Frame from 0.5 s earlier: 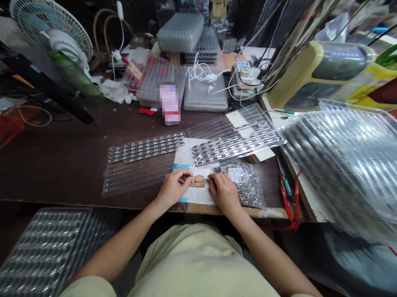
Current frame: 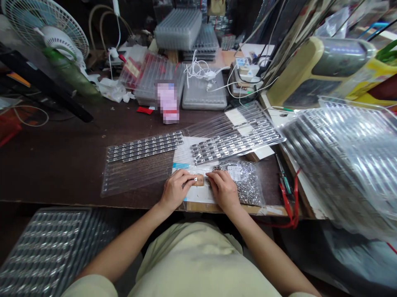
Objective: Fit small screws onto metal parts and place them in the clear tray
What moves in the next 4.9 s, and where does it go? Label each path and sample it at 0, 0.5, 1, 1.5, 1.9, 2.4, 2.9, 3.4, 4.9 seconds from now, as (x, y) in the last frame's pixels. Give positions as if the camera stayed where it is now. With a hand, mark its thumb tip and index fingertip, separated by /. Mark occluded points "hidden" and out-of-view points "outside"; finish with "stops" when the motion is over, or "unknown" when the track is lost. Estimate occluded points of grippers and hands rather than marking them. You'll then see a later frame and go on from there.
small metal part: (195, 178) (190, 175) (193, 174) (203, 181) (197, 169) (176, 146) hidden hidden hidden
small metal part: hidden hidden hidden hidden hidden hidden (187, 146) (191, 178) (202, 178)
left hand: (194, 180)/(197, 177) (190, 176)/(193, 174) (194, 175)/(196, 173) (202, 180)/(205, 178) (197, 167)/(199, 165) (180, 146)/(181, 146) (189, 145)/(188, 145) (191, 178)/(192, 176) (200, 178)/(202, 175)
right hand: (211, 177)/(206, 175) (195, 179)/(195, 178) (208, 183)/(207, 181) (213, 180)/(209, 180) (212, 179)/(207, 175) (195, 180)/(194, 178) (198, 181)/(196, 175) (207, 180)/(206, 179) (208, 182)/(206, 181)

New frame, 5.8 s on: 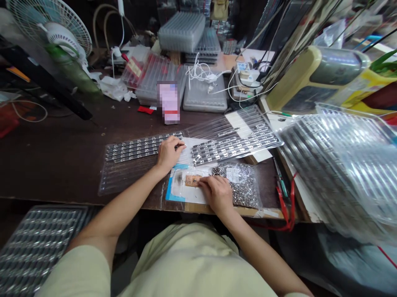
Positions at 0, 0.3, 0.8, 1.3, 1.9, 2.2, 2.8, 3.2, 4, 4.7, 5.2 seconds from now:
small metal part: hidden hidden hidden (187, 144) (194, 179) (194, 180) (189, 175) (194, 174) (203, 178) (181, 145) (174, 147)
left hand: (186, 147)/(186, 147) (180, 145)/(182, 144) (184, 146)/(185, 145) (188, 145)/(188, 143) (193, 181)/(196, 178) (194, 181)/(197, 179) (189, 176)/(191, 173) (194, 176)/(196, 173) (200, 177)/(202, 175) (183, 145)/(184, 145) (175, 147)/(175, 147)
right hand: (202, 181)/(201, 182) (194, 180)/(194, 180) (203, 184)/(202, 175) (208, 183)/(206, 181) (210, 180)/(206, 177) (209, 179)/(205, 178) (200, 184)/(197, 175) (206, 181)/(205, 180) (213, 180)/(207, 177) (193, 180)/(193, 179) (192, 181)/(191, 179)

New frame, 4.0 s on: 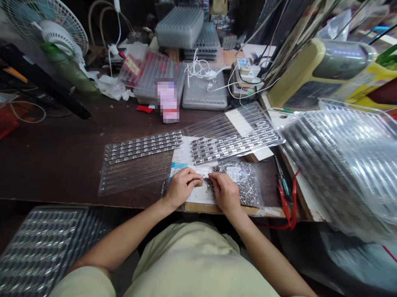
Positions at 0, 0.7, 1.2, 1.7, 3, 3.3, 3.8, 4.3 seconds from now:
small metal part: (203, 177) (181, 144) (174, 146) hidden hidden hidden hidden hidden
left hand: (200, 176)/(202, 174) (183, 144)/(184, 143) (175, 146)/(174, 146) (181, 144)/(180, 145) (195, 180)/(196, 178) (192, 178)/(194, 176) (189, 175)/(190, 173) (200, 179)/(202, 177)
right hand: (213, 179)/(207, 176) (193, 179)/(193, 178) (192, 180)/(191, 178) (201, 183)/(199, 174) (208, 178)/(204, 175) (200, 178)/(199, 178) (202, 189)/(202, 178) (209, 177)/(208, 178)

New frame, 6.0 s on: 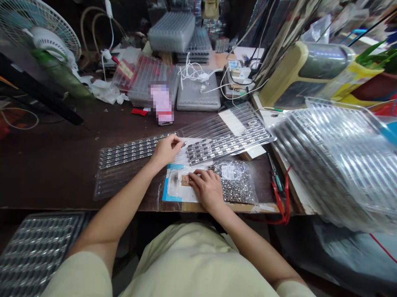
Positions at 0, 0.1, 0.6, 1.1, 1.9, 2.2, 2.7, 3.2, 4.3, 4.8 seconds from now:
small metal part: (184, 144) (178, 152) (187, 178) (190, 179) (184, 173) (197, 177) (199, 177) (159, 156) hidden hidden
left hand: (183, 143)/(183, 142) (178, 152)/(180, 149) (188, 180)/(190, 177) (190, 180)/(192, 178) (185, 173)/(186, 171) (196, 179)/(197, 176) (197, 181)/(199, 179) (163, 152)/(163, 152) (186, 180)/(187, 177) (190, 180)/(192, 178)
right hand: (192, 180)/(191, 175) (199, 182)/(197, 173) (202, 177)/(201, 177) (207, 177)/(203, 174) (200, 181)/(199, 178) (202, 177)/(201, 177) (205, 177)/(203, 177) (189, 180)/(190, 179) (203, 176)/(202, 176) (204, 177)/(201, 174)

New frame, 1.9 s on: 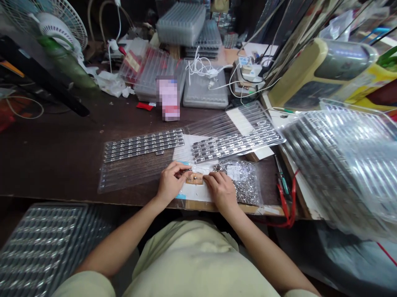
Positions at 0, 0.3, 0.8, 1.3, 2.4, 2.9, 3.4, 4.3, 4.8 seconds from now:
small metal part: (190, 171) (203, 176) (205, 176) (164, 152) hidden hidden hidden hidden hidden
small metal part: hidden hidden hidden hidden (192, 175) (195, 177) (190, 171) (205, 175) (203, 175)
left hand: (191, 171)/(192, 169) (202, 178)/(203, 175) (203, 180)/(205, 177) (169, 149)/(169, 148) (191, 178)/(192, 175) (196, 178)/(197, 176) (189, 171)/(190, 169) (202, 179)/(204, 176) (199, 174)/(201, 172)
right hand: (206, 180)/(204, 176) (208, 176)/(207, 176) (211, 176)/(209, 176) (194, 178)/(195, 177) (209, 175)/(208, 175) (210, 175)/(207, 173) (193, 177)/(192, 176) (210, 176)/(208, 176) (210, 175)/(205, 173)

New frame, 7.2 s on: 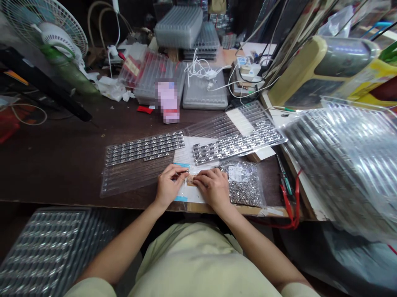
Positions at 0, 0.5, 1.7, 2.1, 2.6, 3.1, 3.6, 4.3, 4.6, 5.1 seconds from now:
small metal part: (187, 172) (189, 173) (178, 151) (165, 154) hidden hidden hidden hidden hidden hidden
small metal part: hidden hidden hidden hidden (189, 148) (184, 175) (195, 179) (195, 179) (189, 175) (189, 175)
left hand: (187, 172)/(188, 170) (189, 173)/(190, 171) (183, 154)/(183, 153) (171, 151)/(172, 151) (189, 149)/(190, 146) (183, 179)/(186, 175) (193, 180)/(195, 176) (193, 179)/(196, 176) (188, 175)/(190, 173) (188, 174)/(190, 172)
right hand: (194, 179)/(194, 179) (210, 183)/(206, 179) (209, 180)/(209, 175) (212, 178)/(211, 179) (207, 179)/(205, 179) (199, 180)/(196, 174) (209, 176)/(208, 177) (206, 179)/(204, 173) (206, 177)/(205, 179) (199, 178)/(198, 179)

